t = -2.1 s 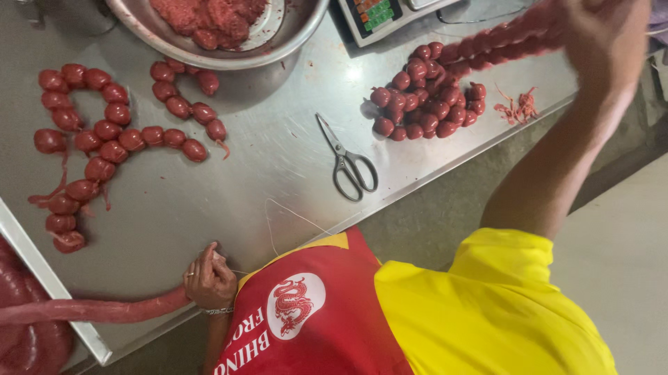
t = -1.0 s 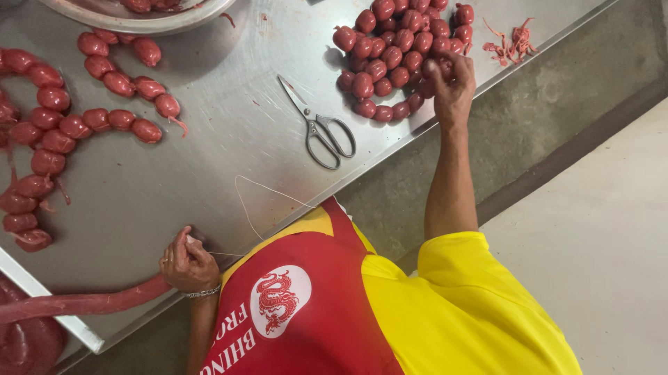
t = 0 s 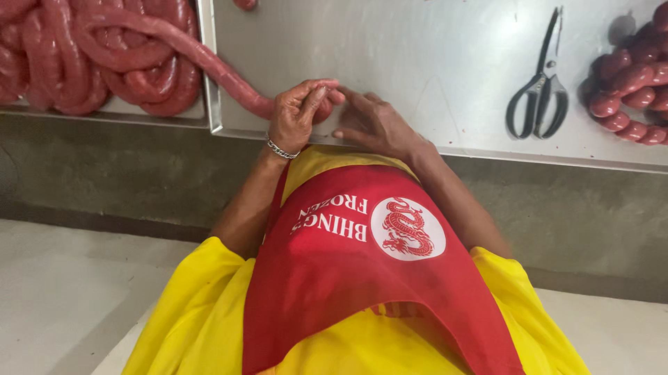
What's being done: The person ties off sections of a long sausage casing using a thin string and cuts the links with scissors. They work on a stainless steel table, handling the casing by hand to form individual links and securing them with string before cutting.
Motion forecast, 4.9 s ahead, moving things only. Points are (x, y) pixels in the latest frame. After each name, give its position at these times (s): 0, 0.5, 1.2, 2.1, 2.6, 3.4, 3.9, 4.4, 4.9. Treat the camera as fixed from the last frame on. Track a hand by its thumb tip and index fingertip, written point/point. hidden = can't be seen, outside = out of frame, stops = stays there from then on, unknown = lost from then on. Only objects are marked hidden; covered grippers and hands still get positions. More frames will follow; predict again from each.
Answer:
long red sausage casing: (204, 57) (232, 42) (235, 50) (238, 55) (240, 43) (229, 52) (255, 61) (302, 104) (373, 104)
thin white string: (444, 104) (493, 162) (404, 100) (439, 129) (442, 130) (445, 132) hidden hidden hidden
left hand: (322, 89)/(335, 82) (381, 96)/(387, 109) (402, 122)/(409, 101) (378, 94)/(381, 101) (395, 106)/(401, 98) (392, 100)/(399, 106) (331, 127)/(323, 105) (297, 126)/(277, 108) (365, 125)/(361, 99)
right hand: (345, 133)/(348, 95) (556, 168)/(538, 171) (408, 98)/(404, 91) (483, 140)/(481, 136) (386, 131)/(389, 118) (498, 135)/(501, 145) (459, 128)/(498, 80) (449, 95)/(462, 89) (413, 126)/(412, 93)

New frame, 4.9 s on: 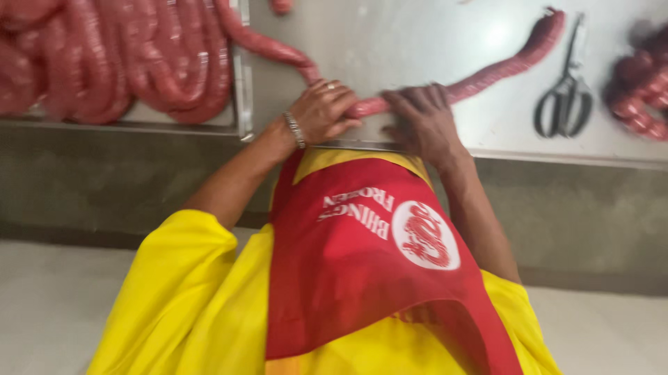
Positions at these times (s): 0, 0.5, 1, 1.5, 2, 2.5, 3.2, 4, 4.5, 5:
long red sausage casing: (360, 107) (339, 82) (347, 89) (361, 98) (320, 117) (304, 114) (274, 106) (332, 77) (296, 65) (247, 67)
left hand: (354, 128)/(348, 103) (295, 80)/(280, 58) (340, 116)/(312, 105) (339, 108)/(337, 91) (314, 122)/(307, 114) (294, 116)/(284, 110) (229, 105)/(228, 87) (333, 101)/(335, 63) (388, 118)/(364, 103) (337, 126)/(318, 92)
right hand: (399, 128)/(397, 96) (423, 80)/(432, 70) (586, 37)/(591, 47) (533, 77)/(550, 52) (325, 131)/(336, 104) (316, 109)/(329, 104) (348, 113)/(360, 108) (401, 101)/(421, 92) (409, 105)/(428, 89) (468, 102)/(469, 111)

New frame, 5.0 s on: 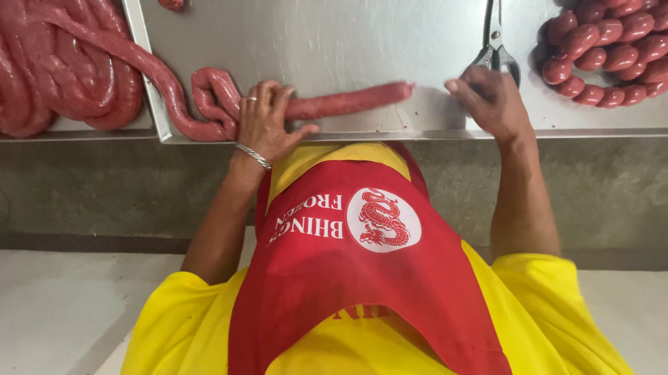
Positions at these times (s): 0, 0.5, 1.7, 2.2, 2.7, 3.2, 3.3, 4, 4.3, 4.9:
long red sausage casing: (219, 89) (205, 83) (204, 104) (201, 88) (194, 91) (181, 88) (177, 88) (192, 97) (191, 94) (201, 94)
large bunch of linked sausages: (607, 52) (607, 52) (610, 79) (577, 37) stops
thin white string: hidden (513, 168) (412, 92) (412, 92) (434, 113) (458, 135) (489, 131) (390, 52) (417, 81) (522, 205)
black-handled scissors: (494, 50) (494, 50) (494, 50) (458, 13) (477, 33) stops
left hand: (317, 131)/(293, 101) (324, 134)/(290, 122) (365, 115)/(336, 69) (316, 128)/(305, 113) (353, 91)/(332, 56) (331, 59)/(348, 74) (333, 62)/(345, 81) (342, 56)/(348, 75) (353, 60)/(349, 84) (353, 68)/(362, 79)
right hand: (448, 89)/(453, 96) (558, 189)/(550, 198) (571, 41)/(623, 14) (458, 63)/(463, 47) (401, 45)/(415, 7) (479, 147)/(475, 145) (532, 141)/(524, 144) (410, 45)/(410, 14) (387, 118)/(404, 49) (562, 223)/(575, 228)

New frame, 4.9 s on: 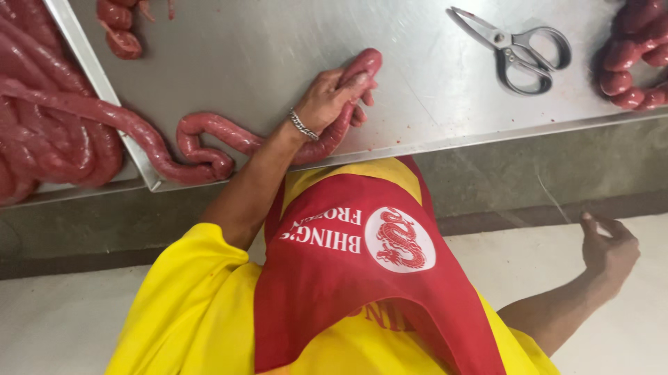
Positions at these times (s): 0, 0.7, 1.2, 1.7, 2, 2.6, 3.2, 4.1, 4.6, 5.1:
long red sausage casing: (211, 123) (210, 116) (207, 120) (202, 114) (195, 133) (217, 116) (216, 116) (218, 121) (220, 113) (219, 124)
thin white string: (543, 193) (461, 72) (497, 100) (535, 129) (458, 160) (499, 146) (571, 120) (523, 88) (392, 125) (464, 179)
left hand: (365, 79)/(374, 87) (364, 71)/(374, 88) (362, 70)/(369, 83) (356, 65)/(356, 91) (342, 69)/(352, 88) (353, 78)/(359, 85) (347, 75)/(356, 98) (350, 96)/(349, 90) (346, 71)/(343, 105) (343, 88)/(346, 102)
right hand: (587, 210)/(600, 213) (626, 75)/(609, 78) (369, 86)/(332, 55) (565, 155)/(554, 158) (455, 187)/(455, 190) (419, 68)/(397, 32) (642, 138)/(644, 140) (517, 110)/(515, 90) (411, 137)/(401, 132) (451, 183)/(449, 195)

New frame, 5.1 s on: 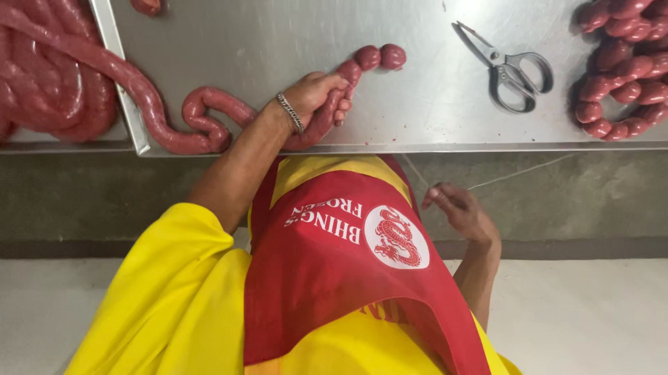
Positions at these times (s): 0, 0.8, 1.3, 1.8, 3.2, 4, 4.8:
long red sausage casing: (216, 98) (219, 101) (220, 93) (219, 92) (227, 99) (238, 104) (241, 98)
thin white string: (444, 191) (475, 175) (479, 183) (485, 191) (442, 136) (496, 174) hidden
left hand: (345, 86)/(346, 100) (357, 126)/(343, 79) (332, 76)/(337, 94) (335, 89)/(336, 106) (347, 73)/(352, 82) (344, 74)/(352, 83) (338, 59)/(363, 71)
right hand: (433, 192)/(428, 204) (492, 173)/(482, 167) (333, 136)/(303, 99) (432, 198)/(430, 195) (451, 139)/(445, 133) (501, 186)/(492, 186) outside

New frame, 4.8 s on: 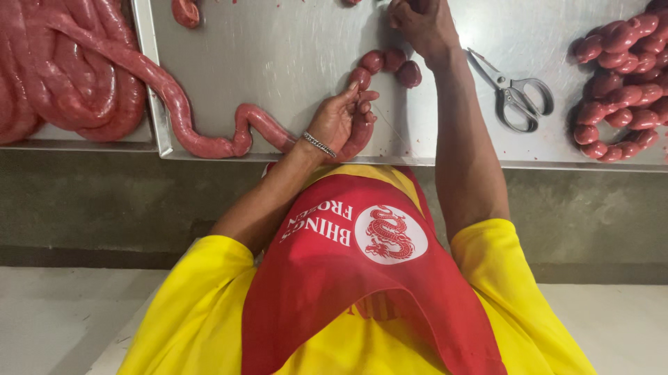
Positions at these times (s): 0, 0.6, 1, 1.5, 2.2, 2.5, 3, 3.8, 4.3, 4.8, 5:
long red sausage casing: (256, 116) (260, 115) (253, 116) (254, 112) (242, 105) (240, 109) (242, 110) (237, 108) (236, 111) (238, 108) (243, 108)
thin white string: hidden hidden hidden (357, 100) (410, 83) (524, 90) (507, 102) (473, 127) (463, 187) hidden hidden
short chain of sausage links: (397, 8) (362, 48) (346, 48) (333, 50) (318, 44) (312, 42) (309, 42) (308, 34) (307, 31) (307, 26) (312, 28)
left hand: (352, 84)/(374, 96) (367, 89)/(389, 93) (352, 95)/(365, 94) (332, 84)/(341, 82) (311, 98)/(319, 99) (305, 98)/(313, 99) (306, 103)/(312, 107) (300, 107)/(308, 114) (292, 100)/(296, 105) (291, 103)/(298, 110) (297, 105)/(303, 112)
right hand: outside/(397, 13) (371, 116)/(373, 109) (362, 108)/(362, 103) (363, 126)/(366, 94) (428, 80)/(417, 79) (630, 79)/(617, 74) (391, 25)/outside (485, 129)/(478, 120) (473, 194)/(480, 207) (428, 10)/outside (320, 107)/(282, 52)

